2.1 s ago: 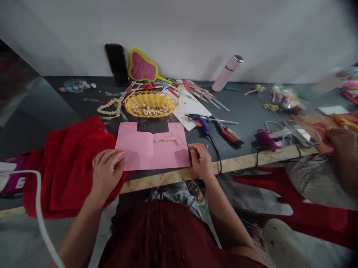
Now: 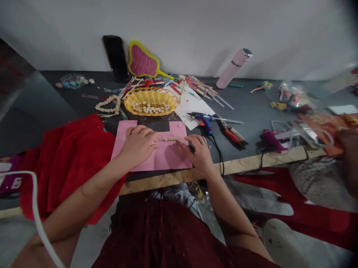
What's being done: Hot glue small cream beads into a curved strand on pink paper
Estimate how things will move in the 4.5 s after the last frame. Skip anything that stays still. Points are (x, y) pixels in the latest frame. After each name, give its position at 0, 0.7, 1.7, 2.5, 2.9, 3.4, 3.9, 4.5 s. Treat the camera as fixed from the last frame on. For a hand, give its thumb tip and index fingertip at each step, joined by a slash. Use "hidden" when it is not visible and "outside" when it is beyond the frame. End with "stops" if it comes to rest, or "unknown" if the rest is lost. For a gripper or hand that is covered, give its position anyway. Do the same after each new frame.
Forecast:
left hand: (156, 145)/(158, 136) (161, 139)/(162, 137) (162, 139)/(162, 139) (156, 141)/(157, 140) (156, 141)/(158, 140) (155, 139)/(159, 141) (155, 139)/(159, 140) (155, 158)/(160, 158)
right hand: (183, 145)/(181, 140) (171, 141)/(167, 137) (169, 140)/(166, 138) (187, 144)/(184, 140) (188, 148)/(185, 144) (187, 150)/(183, 147) (188, 150)/(184, 146) (190, 153)/(182, 150)

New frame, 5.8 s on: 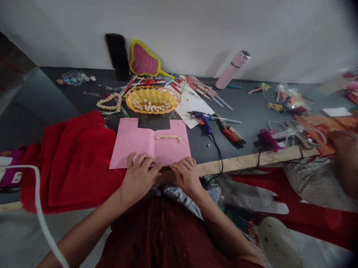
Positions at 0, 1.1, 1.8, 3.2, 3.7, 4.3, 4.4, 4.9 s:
left hand: (157, 171)/(161, 165) (161, 138)/(161, 136) (163, 134)/(163, 136) (158, 138)/(156, 139) (157, 136)/(156, 139) (158, 137)/(157, 136) (159, 137)/(158, 136) (161, 135)/(162, 136)
right hand: (173, 166)/(170, 168) (168, 139)/(166, 136) (169, 137)/(166, 137) (164, 137)/(163, 135) (163, 136)/(162, 135) (163, 138)/(163, 132) (166, 138)/(165, 133) (169, 137)/(166, 136)

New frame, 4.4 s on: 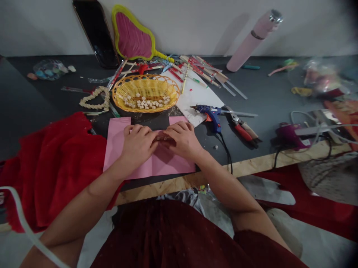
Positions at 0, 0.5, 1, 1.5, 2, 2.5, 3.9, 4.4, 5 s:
right hand: (164, 141)/(163, 134) (168, 139)/(165, 138) (167, 139)/(165, 137) (166, 139)/(164, 137) (167, 139)/(164, 136) (161, 138)/(162, 136) (190, 126)/(186, 120) (193, 146)/(188, 142) (192, 148)/(186, 145)

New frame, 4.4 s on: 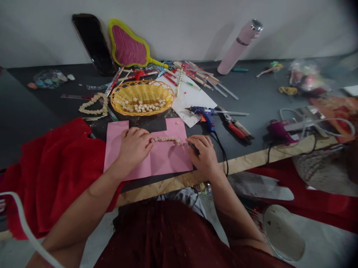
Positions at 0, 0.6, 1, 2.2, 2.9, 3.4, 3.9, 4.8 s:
left hand: (151, 141)/(152, 141) (152, 142)/(152, 140) (153, 140)/(153, 140) (148, 158)/(150, 161) (147, 159)/(147, 156) (142, 156)/(138, 154) (132, 153)/(134, 150) (155, 145)/(159, 137)

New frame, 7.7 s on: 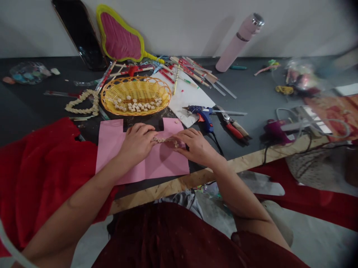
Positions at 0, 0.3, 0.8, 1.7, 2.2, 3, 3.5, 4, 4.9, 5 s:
curved strand of cream beads: (164, 140) (160, 139) (156, 136) (157, 139) (156, 139) (156, 138) (155, 139) (161, 139) (158, 140) (157, 140)
right hand: (173, 148)/(171, 137) (163, 143)/(160, 139) (157, 138)/(158, 134) (163, 134)/(164, 133) (161, 136)/(163, 135) (162, 136)/(163, 137) (163, 136)/(163, 137) (174, 133)/(168, 131) (163, 143)/(159, 138) (163, 142)/(159, 139)

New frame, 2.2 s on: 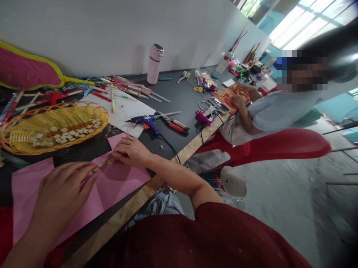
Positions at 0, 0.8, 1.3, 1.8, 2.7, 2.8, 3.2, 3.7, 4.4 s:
curved strand of cream beads: (105, 162) (104, 162) (104, 163) (112, 160) (108, 162) (107, 162) (107, 162) (107, 162) (115, 159)
left hand: (94, 176)/(97, 170) (96, 174)/(96, 169) (96, 175)/(96, 170) (98, 174)/(99, 166) (102, 168)/(104, 161) (102, 168)/(104, 163) (102, 166)/(104, 165) (102, 166)/(104, 165) (96, 171)/(95, 172)
right hand: (110, 158)/(113, 155) (111, 157)/(113, 157) (111, 157)/(113, 157) (122, 149)/(117, 150) (115, 163)/(109, 160) (115, 163)/(110, 161) (113, 162)/(110, 163) (113, 162)/(109, 162) (118, 147)/(114, 148)

